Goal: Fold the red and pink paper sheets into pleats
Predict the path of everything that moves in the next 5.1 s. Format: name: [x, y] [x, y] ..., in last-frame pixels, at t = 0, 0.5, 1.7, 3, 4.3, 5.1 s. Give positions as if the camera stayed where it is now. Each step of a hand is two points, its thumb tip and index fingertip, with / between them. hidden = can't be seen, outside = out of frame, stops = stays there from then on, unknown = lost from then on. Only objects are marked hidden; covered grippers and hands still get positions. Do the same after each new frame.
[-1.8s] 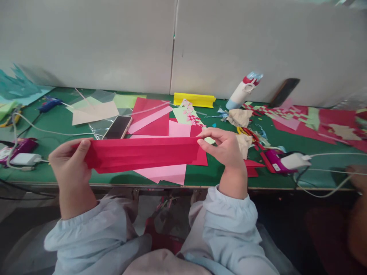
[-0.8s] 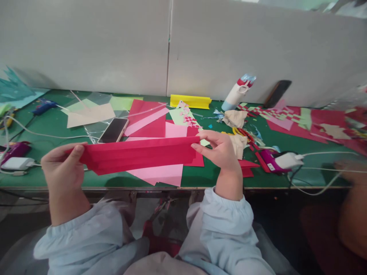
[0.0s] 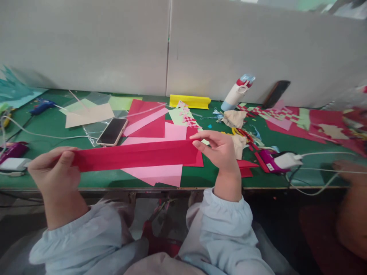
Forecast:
red pleated paper sheet: [135, 155] [135, 158] [137, 157] [147, 168] [141, 158] [137, 160]
left hand: [75, 151]/[70, 149] [76, 152]/[73, 150] [87, 148]/[82, 146] [136, 155]/[132, 145] [93, 146]/[85, 146] [90, 148]/[80, 145]
right hand: [193, 141]/[191, 139] [191, 139]/[191, 144] [186, 141]/[186, 139] [151, 154]/[154, 159] [182, 148]/[183, 151] [191, 139]/[189, 142]

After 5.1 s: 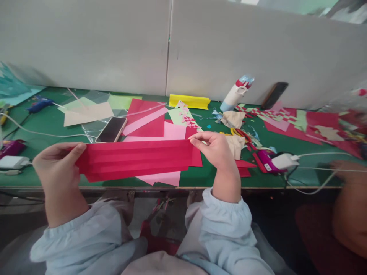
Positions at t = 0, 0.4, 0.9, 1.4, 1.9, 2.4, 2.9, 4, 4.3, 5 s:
red pleated paper sheet: [136, 159] [136, 159] [137, 160] [149, 160] [146, 150] [145, 144] [149, 143] [135, 166] [134, 163] [134, 170]
left hand: [89, 147]/[80, 143] [91, 146]/[82, 142] [90, 145]/[81, 142] [105, 146]/[98, 143] [55, 134]/[93, 138] [101, 141]/[98, 136] [113, 140]/[112, 138] [124, 154]/[118, 154] [122, 152]/[113, 146] [119, 154]/[117, 155]
right hand: [191, 139]/[188, 141] [191, 140]/[186, 136] [191, 144]/[186, 137] [188, 142]/[184, 139] [192, 130]/[205, 144] [196, 129]/[208, 142] [169, 140]/[167, 135] [128, 155]/[128, 142] [130, 155]/[129, 149] [131, 153]/[133, 157]

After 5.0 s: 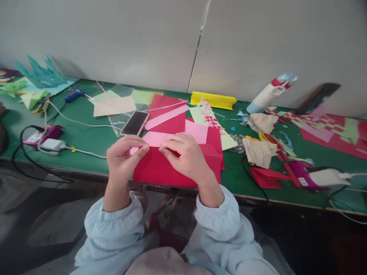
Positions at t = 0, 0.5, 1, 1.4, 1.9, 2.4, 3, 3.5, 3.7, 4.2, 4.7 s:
red pleated paper sheet: [162, 165] [166, 159] [166, 155] [162, 157] [159, 156] [165, 141] [174, 145] [172, 148] [171, 150] [167, 160] [162, 156]
left hand: [149, 148]/[147, 148] [133, 139]/[129, 140] [123, 139]/[117, 140] [118, 139]/[114, 139] [115, 142]/[108, 143] [124, 147]/[115, 146] [165, 149]/[170, 147] [168, 151]/[172, 152] [167, 153]/[172, 152] [166, 155]/[168, 154] [159, 152]/[163, 149]
right hand: [160, 148]/[160, 152] [180, 145]/[181, 150] [173, 158]/[176, 148] [178, 157]/[182, 153] [186, 156]/[188, 155] [209, 144]/[201, 144] [188, 146]/[184, 148] [187, 154]/[189, 143] [184, 158]/[186, 145] [184, 159]/[187, 157] [220, 134]/[217, 145]

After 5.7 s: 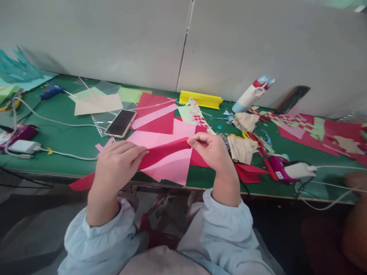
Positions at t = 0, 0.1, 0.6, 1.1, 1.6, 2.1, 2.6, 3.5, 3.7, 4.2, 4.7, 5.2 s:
red pleated paper sheet: [146, 158] [146, 157] [152, 159] [106, 178] [158, 157] [114, 176] [111, 177] [155, 147] [156, 146] [165, 154] [159, 162] [160, 163]
left hand: [143, 152]/[146, 152] [142, 151]/[146, 153] [151, 156]/[154, 157] [155, 157]/[158, 159] [153, 158]/[156, 158] [163, 159]/[164, 159] [159, 159]/[161, 159] [155, 159]/[157, 164] [156, 159]/[159, 166] [160, 159]/[165, 158] [160, 156]/[161, 153] [159, 156]/[162, 156]
right hand: [187, 138]/[189, 145] [189, 137]/[193, 140] [165, 154]/[167, 155] [163, 156]/[162, 157] [178, 154]/[179, 153] [173, 156]/[176, 157] [180, 153]/[182, 148] [188, 151]/[191, 156] [189, 152]/[192, 157] [182, 153]/[184, 151] stops

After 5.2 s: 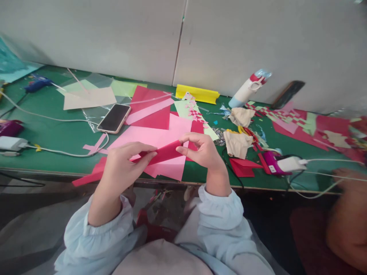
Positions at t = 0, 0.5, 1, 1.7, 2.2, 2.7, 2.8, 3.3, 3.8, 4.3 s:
red pleated paper sheet: [154, 158] [152, 162] [146, 155] [144, 155] [145, 155] [144, 150] [147, 152] [154, 142] [144, 141] [151, 140]
left hand: [153, 152]/[156, 151] [154, 150]/[155, 153] [142, 147]/[143, 146] [139, 145]/[142, 145] [141, 148]/[142, 147] [124, 153]/[121, 151] [119, 152]/[116, 150] [104, 136]/[99, 138] [103, 131]/[85, 115] [103, 133]/[86, 114]
right hand: [175, 149]/[178, 147] [175, 144]/[176, 148] [189, 126]/[183, 134] [183, 135]/[181, 141] [180, 137]/[183, 140] [191, 128]/[193, 132] [194, 127]/[196, 131] [203, 125]/[205, 127] [202, 125]/[204, 123] [201, 127]/[205, 110]

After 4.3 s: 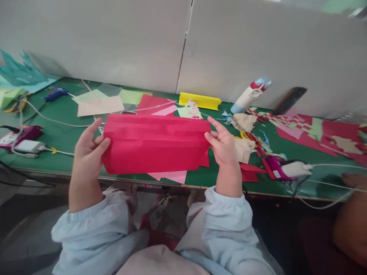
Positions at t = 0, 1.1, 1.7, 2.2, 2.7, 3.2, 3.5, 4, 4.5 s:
red pleated paper sheet: [156, 144] [159, 136] [158, 136] [158, 138] [163, 143] [171, 135] [173, 146] [162, 179] [165, 176]
left hand: [114, 137]/[99, 120] [114, 138]/[110, 124] [113, 136]/[109, 123] [117, 140]/[106, 121] [120, 137]/[107, 115] [141, 102]/[141, 71] [170, 131]/[179, 122] [174, 153]/[175, 151] [181, 135]/[179, 135]
right hand: [203, 132]/[206, 117] [207, 134]/[210, 117] [206, 135]/[209, 117] [210, 138]/[210, 118] [208, 147]/[201, 132] [194, 152]/[198, 157] [185, 152]/[186, 160] [188, 188]/[196, 198] [191, 193]/[198, 202]

